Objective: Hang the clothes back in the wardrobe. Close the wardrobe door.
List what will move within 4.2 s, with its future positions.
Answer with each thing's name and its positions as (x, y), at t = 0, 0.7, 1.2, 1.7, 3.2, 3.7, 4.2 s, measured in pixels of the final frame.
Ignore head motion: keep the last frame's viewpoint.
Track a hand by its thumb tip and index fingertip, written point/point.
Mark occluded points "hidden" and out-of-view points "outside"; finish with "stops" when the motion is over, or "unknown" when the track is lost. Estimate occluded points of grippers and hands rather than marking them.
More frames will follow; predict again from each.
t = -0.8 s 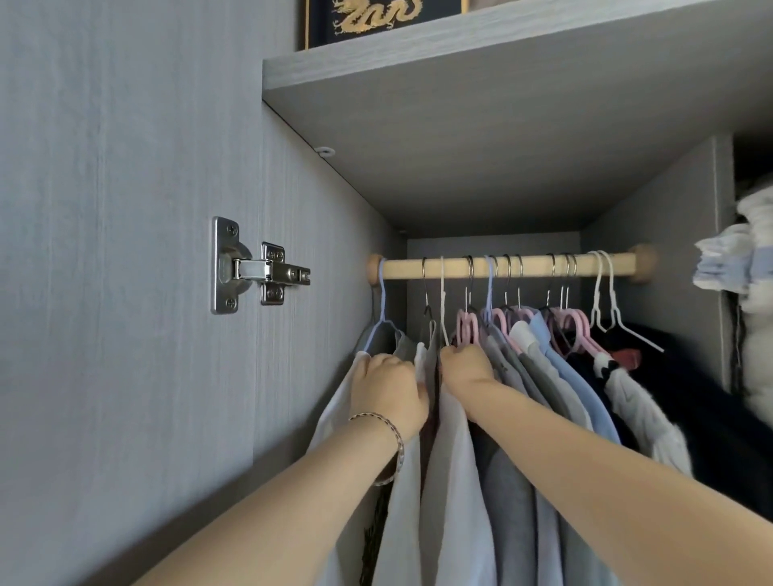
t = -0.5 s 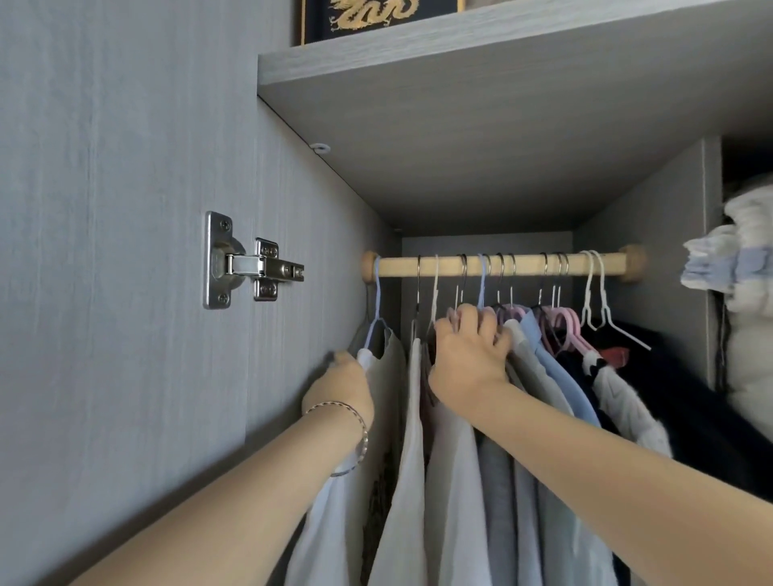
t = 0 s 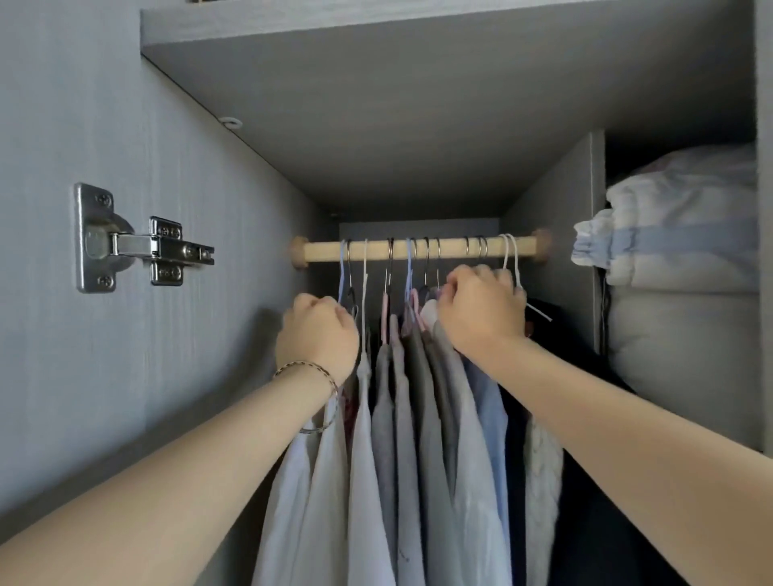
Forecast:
white T-shirt on blue hanger: (287, 495) (299, 372) (277, 452) (284, 446) (258, 488) stops
black jacket on white hanger: (598, 495) (598, 495) (572, 448) (581, 453) outside stops
left hand: (334, 306)/(335, 323) (379, 321)/(383, 320) (325, 319)/(336, 306) (313, 324)/(307, 328) unknown
right hand: (441, 288)/(447, 283) (454, 310)/(470, 307) (544, 312)/(541, 312) (530, 317)/(538, 313) unknown

